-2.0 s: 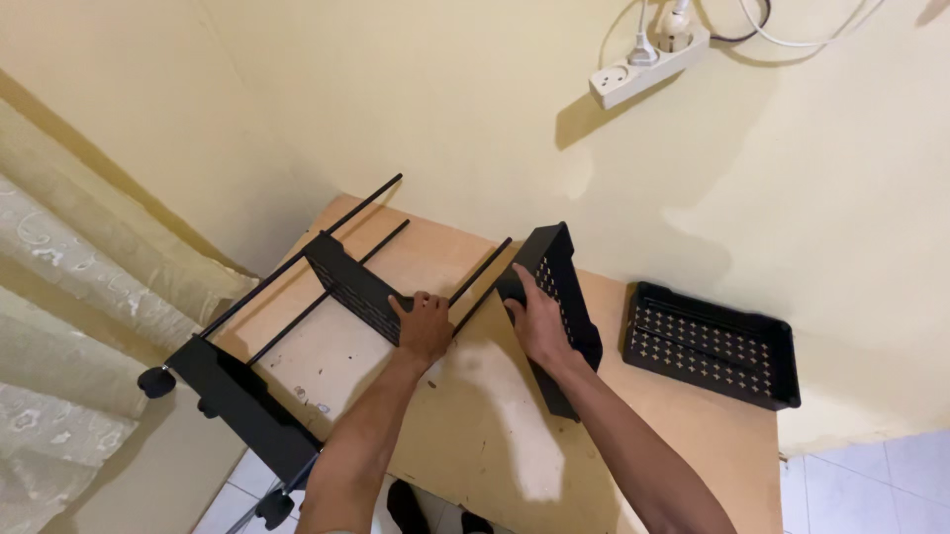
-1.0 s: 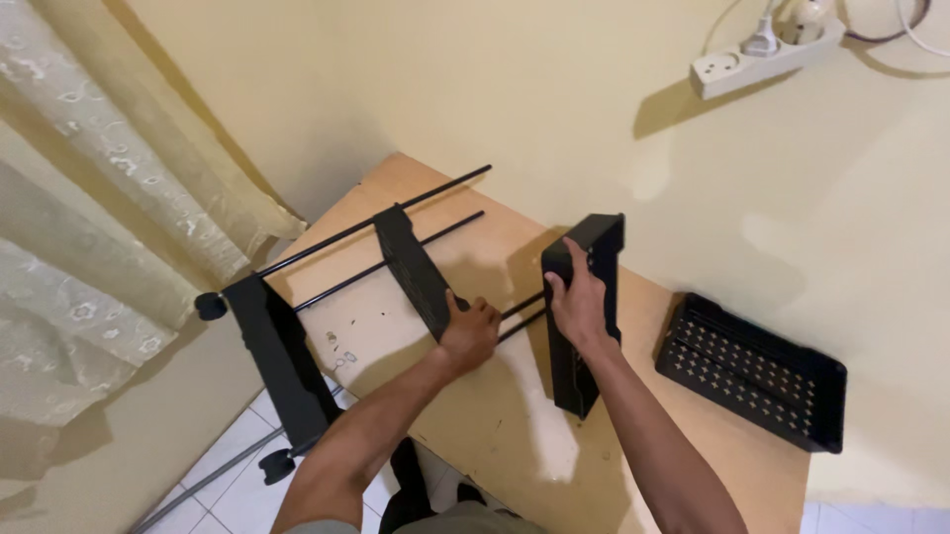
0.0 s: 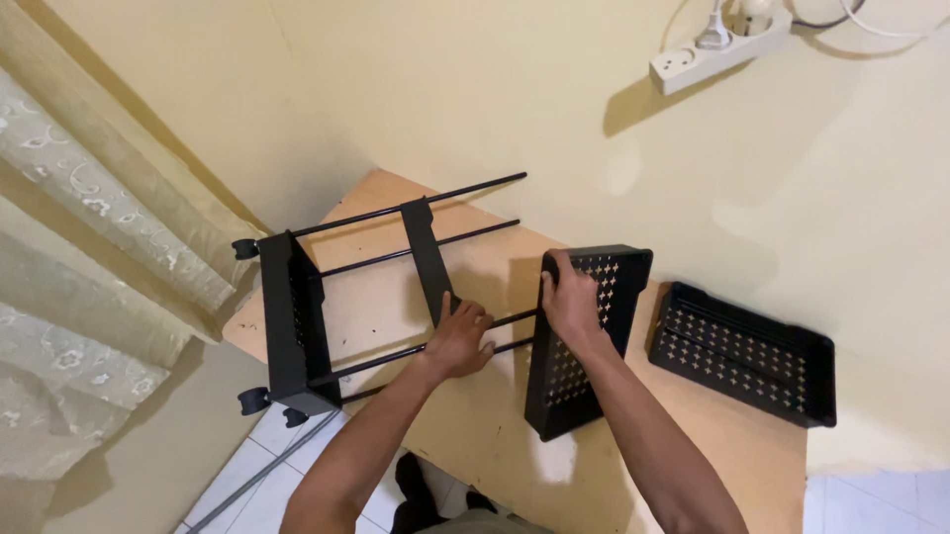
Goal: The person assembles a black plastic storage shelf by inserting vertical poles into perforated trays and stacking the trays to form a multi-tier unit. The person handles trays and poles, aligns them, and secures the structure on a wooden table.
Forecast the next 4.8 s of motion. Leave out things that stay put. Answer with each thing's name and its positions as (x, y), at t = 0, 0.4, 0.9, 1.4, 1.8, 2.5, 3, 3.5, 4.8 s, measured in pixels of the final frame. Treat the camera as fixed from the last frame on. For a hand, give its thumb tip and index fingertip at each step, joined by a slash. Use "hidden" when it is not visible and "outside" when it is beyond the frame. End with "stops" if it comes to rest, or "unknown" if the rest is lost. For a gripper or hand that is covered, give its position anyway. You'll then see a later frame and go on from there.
black perforated tray: (586, 338) (593, 335) (542, 394) (478, 394) (595, 382) (715, 341) (730, 333) (736, 336) (711, 342)
black perforated tray: (742, 353) (742, 353) (742, 353) (742, 353) (742, 353) hidden hidden (727, 355) (703, 358)
black pole: (515, 317) (547, 314) stops
left hand: (491, 346)/(489, 319) (549, 385)/(527, 310) (520, 393)/(498, 370) (483, 428)/(454, 408) (539, 406)/(466, 386) (647, 351)/(598, 327) (659, 343)/(611, 324) (664, 350)/(622, 333) (649, 384)/(593, 374)
right hand: (545, 273)/(550, 252) (537, 277)/(541, 252) (516, 361)/(540, 310) (568, 440)/(571, 415) (671, 432)/(665, 407) (786, 390)/(786, 377) (800, 370)/(797, 361) (804, 387)/(797, 379) (790, 381)/(789, 359)

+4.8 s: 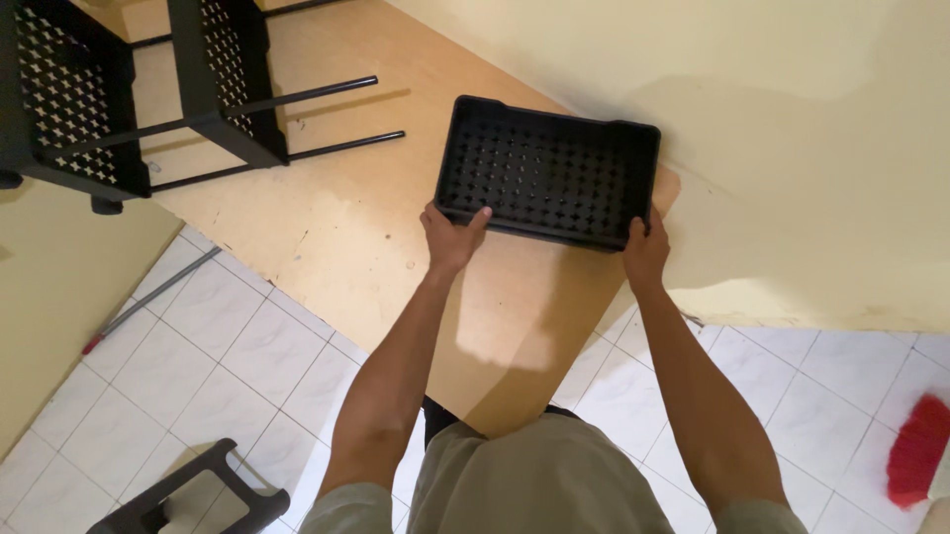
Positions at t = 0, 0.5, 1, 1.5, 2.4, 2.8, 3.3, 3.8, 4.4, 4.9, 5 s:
black wheeled shelf frame: (148, 89) (148, 89) (148, 89) (148, 89) (148, 89) (163, 90) (144, 105) (48, 74) (69, 91) (127, 67) (131, 56)
black pole: (347, 145) (347, 145) (347, 145) (347, 145) (347, 145) (349, 165) (306, 162) (191, 109) (120, 90) outside outside
black pole: (297, 96) (297, 96) (297, 96) (297, 96) (297, 96) (297, 122) (285, 105) (110, 8) outside outside outside
left hand: (489, 215)/(441, 204) (445, 241)/(398, 216) (314, 255)/(276, 228) (221, 234)/(187, 206) (299, 165)/(292, 115) (301, 168)/(300, 136) (238, 156)/(236, 123) (114, 118)/(85, 75) (90, 108)/(60, 58) (90, 82)/(65, 43) (86, 72)/(65, 42)
right hand: (637, 220)/(645, 198) (620, 233)/(658, 224) (469, 257)/(473, 246) (398, 263)/(401, 259) (385, 193)/(378, 188) (379, 180)/(376, 183) (325, 175)/(309, 170) (277, 141)/(270, 139) (244, 142)/(234, 138) (208, 116)/(224, 99) (206, 128)/(217, 93)

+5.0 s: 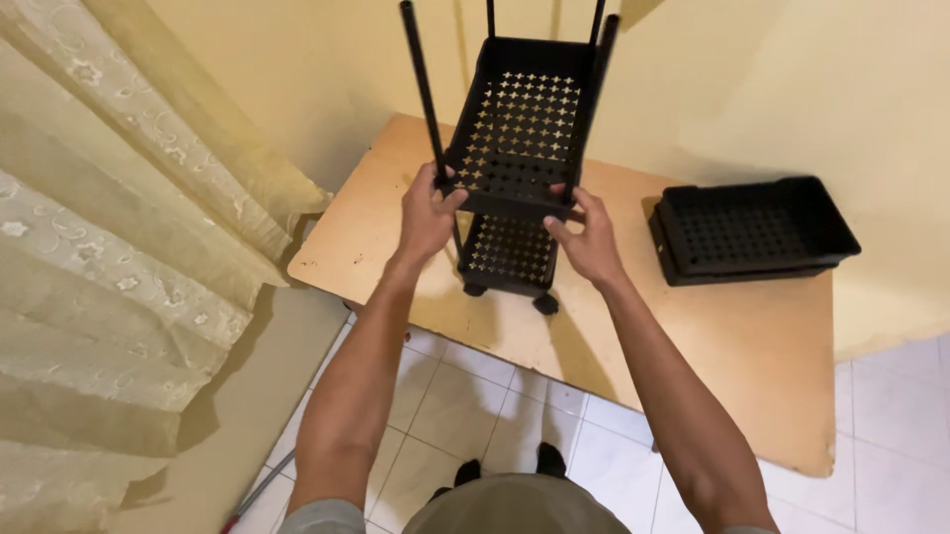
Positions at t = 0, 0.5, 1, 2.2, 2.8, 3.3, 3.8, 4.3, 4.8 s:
black wheeled shelf frame: (517, 171) (519, 167) (499, 161) (497, 157) (486, 163) (480, 161) (480, 156) (475, 169) (468, 165)
black pole: (594, 101) (576, 92) (545, 96) (555, 88) (550, 96) (555, 88) (555, 80) (588, 63) (593, 53)
black pole: (425, 92) (420, 79) (409, 108) (401, 101) (386, 108) (386, 105) (385, 110) (395, 131) (389, 128)
left hand: (465, 191)/(452, 173) (471, 179)/(455, 158) (538, 178)/(547, 168) (548, 179)/(551, 162) (544, 185)/(547, 165) (546, 172)/(554, 154) (553, 172)/(558, 158) (569, 160)/(560, 137) (569, 162)/(558, 149)
right hand: (551, 218)/(561, 190) (544, 208)/(569, 157) (522, 225)/(549, 166) (543, 209)/(547, 150) (538, 214)/(540, 165) (543, 206)/(550, 167) (555, 195)/(549, 158) (559, 134)/(558, 111) (559, 132)/(553, 109)

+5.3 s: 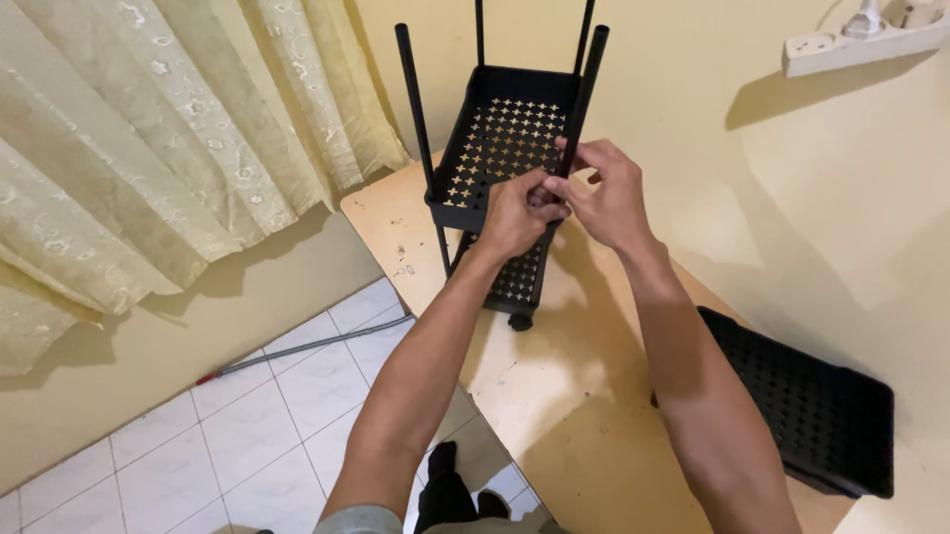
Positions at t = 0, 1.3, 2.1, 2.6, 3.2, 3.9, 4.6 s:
black wheeled shelf frame: (505, 175) (516, 195) stops
black pole: (582, 110) (635, 133) (531, 321) (601, 392) (701, 407) (740, 408) (736, 394)
black pole: (416, 107) (444, 137) stops
left hand: (565, 211)/(559, 194) (542, 193)/(546, 173) (467, 326)/(465, 320) (524, 372)/(521, 367) (621, 376)/(621, 362) (669, 369)/(671, 354) (675, 362)/(675, 363)
right hand: (556, 177)/(562, 149) (592, 155)/(616, 123) (620, 311)/(622, 298) (682, 414)/(686, 416) (786, 445)/(783, 441) (815, 431)/(821, 425) (809, 411)/(802, 416)

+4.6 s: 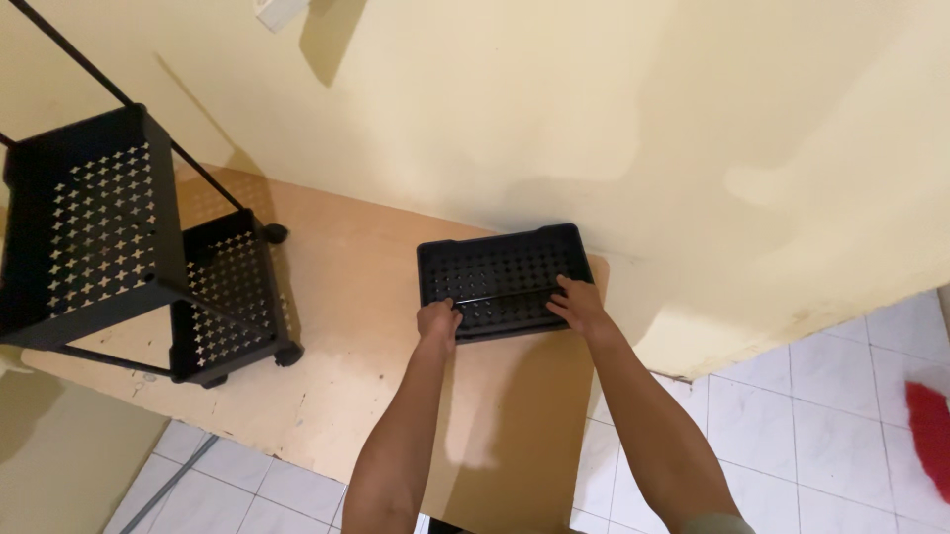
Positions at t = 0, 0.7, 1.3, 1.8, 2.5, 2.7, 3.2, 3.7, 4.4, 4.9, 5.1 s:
black wheeled shelf frame: (156, 260) (156, 260) (156, 260) (156, 260) (156, 260) (145, 238) (170, 213) (149, 223) stops
black pole: (508, 294) (502, 262) hidden hidden hidden hidden hidden hidden hidden hidden hidden
left hand: (450, 297)/(453, 297) (420, 317)/(424, 307) (318, 376)/(323, 366) (134, 464)/(147, 451) (3, 354)/(16, 335) outside (38, 258)/(54, 238) (26, 228)/(59, 267) (80, 215)/(111, 245) (43, 257)/(39, 252) (59, 259)/(52, 249)
right hand: (559, 275)/(566, 278) (545, 283)/(542, 282) (462, 299)/(461, 299) (324, 358)/(324, 361) (99, 309)/(100, 293) (55, 328)/(56, 290) (75, 307)/(111, 274) (108, 318)/(132, 287) (129, 307)/(136, 279) (130, 309)/(144, 281) (129, 311)/(146, 281)

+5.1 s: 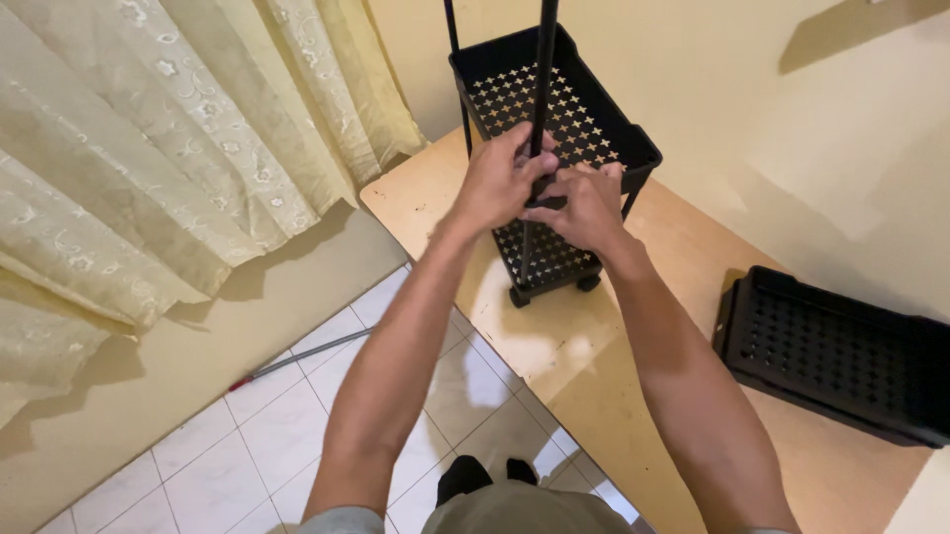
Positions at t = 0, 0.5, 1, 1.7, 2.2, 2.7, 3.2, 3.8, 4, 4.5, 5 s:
black pole: (543, 86) (543, 91) (548, 86) (550, 83) (523, 71) (630, 72) (735, 276) (738, 383) (756, 391) (803, 380) (825, 364)
left hand: (550, 161)/(546, 151) (541, 170)/(539, 149) (545, 173)/(544, 151) (543, 174)/(550, 149) (530, 155)/(528, 127) (561, 153)/(566, 123) (647, 288)/(658, 272) (651, 359)/(678, 349) (665, 360)/(686, 355) (712, 351)/(731, 345) (737, 343)/(758, 336)
right hand: (526, 222)/(546, 203) (526, 225)/(544, 205) (529, 220)/(547, 204) (527, 221)/(548, 204) (526, 222)/(548, 202) (651, 165)/(649, 150) (783, 263)/(817, 243) (766, 377)/(807, 378) (776, 392)/(820, 398) (824, 377)/(859, 386) (831, 360)/(831, 363)

